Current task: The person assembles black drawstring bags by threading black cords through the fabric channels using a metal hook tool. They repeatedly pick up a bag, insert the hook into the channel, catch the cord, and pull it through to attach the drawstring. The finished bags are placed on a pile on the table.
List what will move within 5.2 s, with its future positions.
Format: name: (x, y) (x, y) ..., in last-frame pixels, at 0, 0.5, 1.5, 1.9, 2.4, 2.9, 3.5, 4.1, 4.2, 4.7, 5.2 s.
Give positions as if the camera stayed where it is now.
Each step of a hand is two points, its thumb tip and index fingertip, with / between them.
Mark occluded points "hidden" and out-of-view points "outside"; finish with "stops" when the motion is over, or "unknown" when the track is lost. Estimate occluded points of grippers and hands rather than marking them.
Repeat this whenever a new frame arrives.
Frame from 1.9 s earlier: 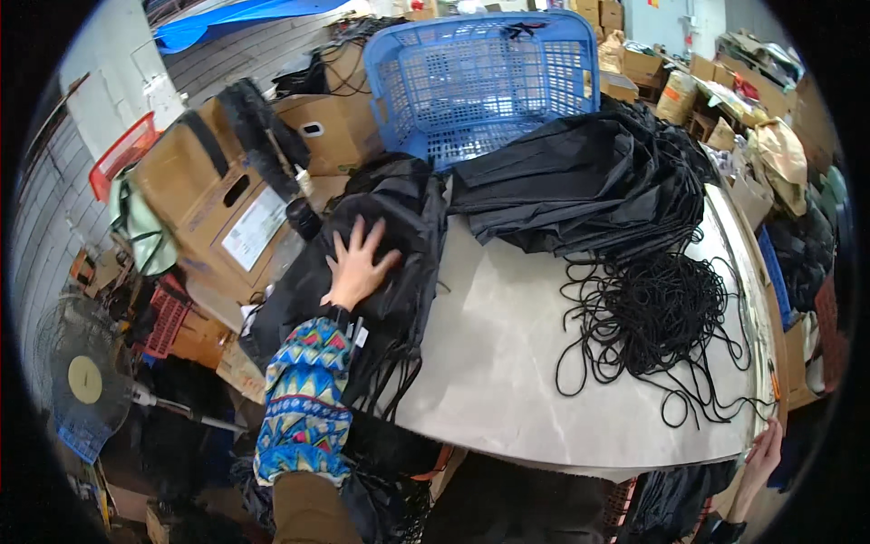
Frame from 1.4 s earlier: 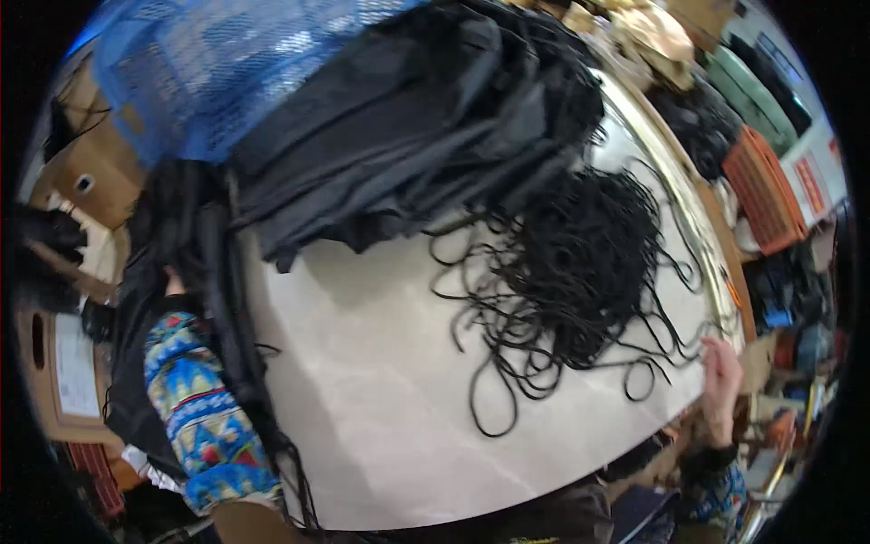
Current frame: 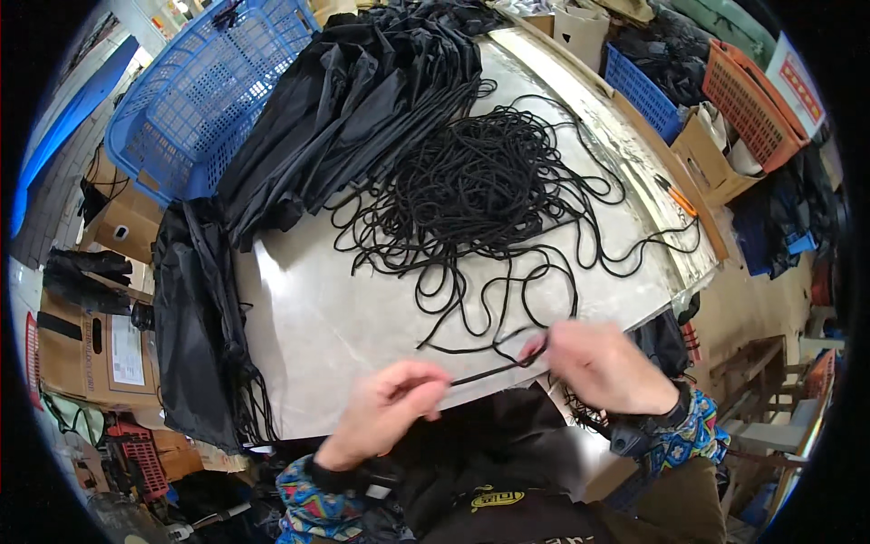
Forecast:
black fabric bag: (292, 125) (292, 125) (292, 125) (292, 125) (292, 125) (292, 125) (292, 125) (284, 119) (285, 119) (342, 167) (400, 251)
black fabric bag: hidden hidden hidden hidden hidden hidden hidden hidden hidden (244, 266) (293, 323)
black cord: (483, 373) (340, 396) (409, 376) (427, 387) (468, 373) (465, 376) (489, 400) (546, 356) (536, 362) (530, 378) (532, 388)
long thin metal hook tool: hidden hidden hidden hidden (434, 411) (425, 426) (489, 386) (552, 337) (549, 336) (491, 411) (474, 427)
left hand: (433, 393)/(439, 378) (231, 437)/(234, 424) (276, 422)/(282, 410) (315, 408)/(332, 400) (401, 421)/(414, 411) (408, 429)/(420, 412) (464, 356)/(462, 349) (261, 161)/(265, 161) (257, 155)/(261, 151) (351, 232)/(348, 231) (423, 354)/(413, 318)
right hand: (547, 352)/(529, 347) (576, 303)/(557, 282) (587, 295)/(580, 294) (591, 323)/(583, 303) (472, 428)/(443, 408) (464, 439)/(442, 422) (518, 470)/(512, 472) (563, 357)/(558, 367) (561, 354)/(554, 364) (516, 426)/(500, 420) (497, 441)/(482, 415)

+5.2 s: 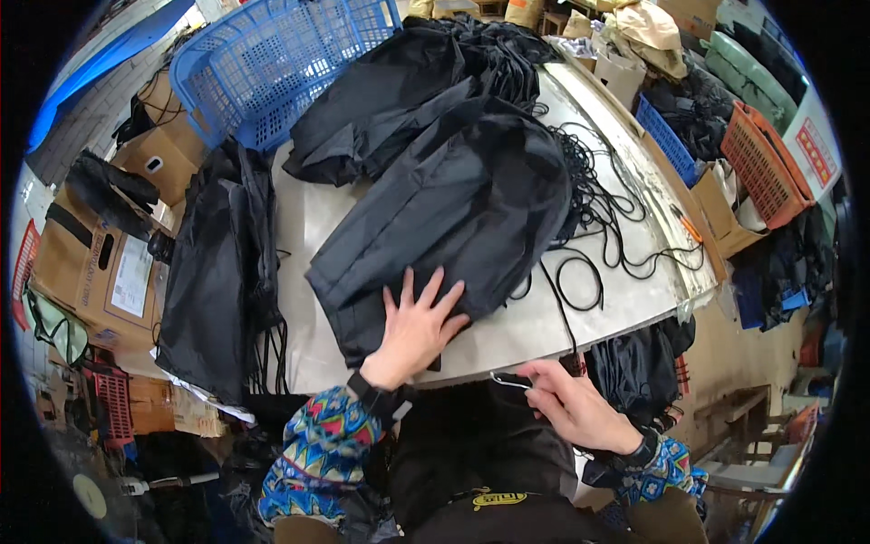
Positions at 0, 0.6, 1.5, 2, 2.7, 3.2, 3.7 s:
black fabric bag: (455, 224) (461, 228) (516, 221) (515, 224) (505, 224) (445, 215) (416, 240)
black fabric bag: (347, 265) (412, 229) stops
black cord: (571, 347) (547, 363) (540, 365) (530, 380) (505, 371) (472, 349) (510, 356)
long thin metal hook tool: (514, 382) (498, 375) (522, 358) (514, 365) (502, 368) (498, 357) (513, 360)
left hand: (462, 320)/(458, 285) (361, 320)/(353, 322) (477, 344)/(489, 354) (486, 346)/(495, 351) (469, 341)/(480, 344) (386, 305)/(399, 314) (424, 301)/(429, 319)
right hand: (534, 398)/(523, 370) (515, 385)/(507, 378) (533, 369)/(538, 357) (530, 387)/(527, 374) (513, 381)/(512, 368) (553, 386)/(552, 372) (541, 381)/(536, 381)

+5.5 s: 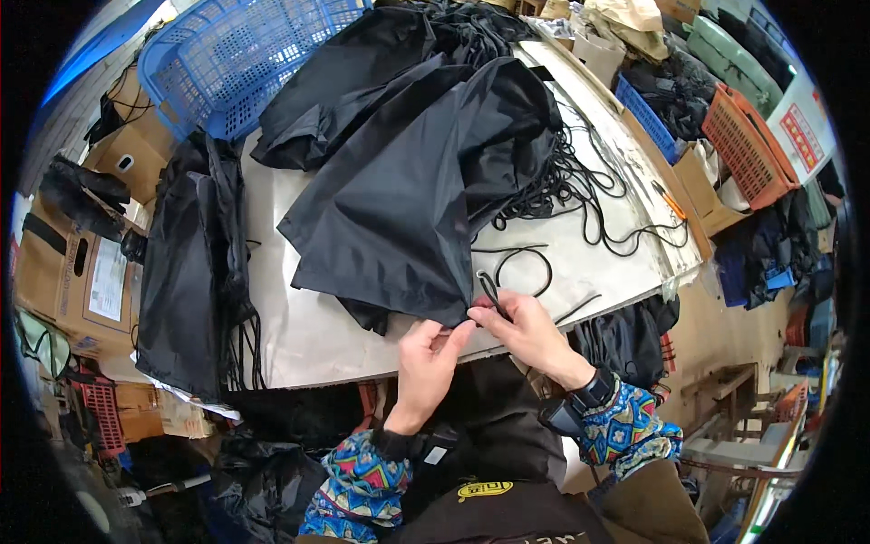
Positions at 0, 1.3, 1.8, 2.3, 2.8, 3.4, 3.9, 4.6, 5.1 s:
black fabric bag: (401, 211) (385, 215) (390, 200) (425, 209) (512, 202) (546, 235) (539, 228) (544, 292) (542, 291)
black cord: (489, 291) (437, 342) (421, 357) (463, 364) (594, 362) (687, 350) (686, 361) (486, 266) (367, 313)
long thin metal hook tool: (487, 299) (478, 339) (468, 353) hidden hidden hidden (758, 372) (695, 224) (644, 244)
left hand: (462, 321)/(463, 321) (433, 309)/(445, 319) (354, 281)/(377, 304) (411, 302)/(421, 331) (475, 314)/(469, 310) (407, 290)/(407, 288) (583, 322)/(602, 267) (424, 303)/(420, 304) (380, 304)/(378, 306)
right hand: (477, 311)/(479, 313) (490, 353)/(488, 336) (511, 379)/(504, 372) (503, 352)/(499, 362) (509, 343)/(510, 335) unknown

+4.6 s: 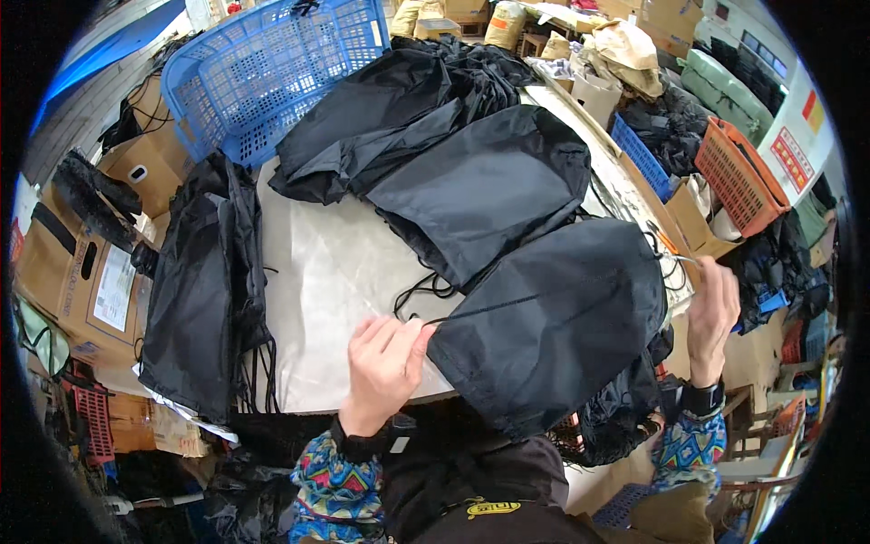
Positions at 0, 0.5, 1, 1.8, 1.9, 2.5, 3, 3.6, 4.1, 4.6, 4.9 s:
black fabric bag: (551, 324) (548, 324) (545, 321) (502, 279) (494, 279) (403, 250) (390, 250) (386, 257) stops
black cord: (517, 299) (406, 340) (314, 330) stops
long thin metal hook tool: (682, 258) (637, 279) (587, 299) (457, 376) (460, 377) (449, 359) (564, 312) (548, 353) (525, 395) (496, 390) (494, 394)
black cord: hidden hidden hidden hidden hidden (527, 307) (541, 309) (582, 352) (558, 354) (539, 359) (539, 360)
left hand: (444, 334)/(440, 335) (401, 335)/(398, 338) (431, 349)/(447, 316) (375, 338)/(373, 317) (369, 335)/(369, 314) (379, 374)/(392, 335) (430, 355)/(443, 320) (534, 384)/(540, 378) (461, 350)/(474, 350) (463, 380)/(469, 375) (466, 389)/(468, 381)
right hand: (702, 277)/(701, 257) (741, 270)/(739, 257) (593, 323)/(597, 302) (467, 392)/(487, 340) (484, 390)/(490, 352) (482, 368)/(489, 351) (622, 327)/(620, 321) (556, 380)/(563, 373) (535, 421)/(540, 414) (522, 408)/(510, 406) (519, 411)/(507, 409)

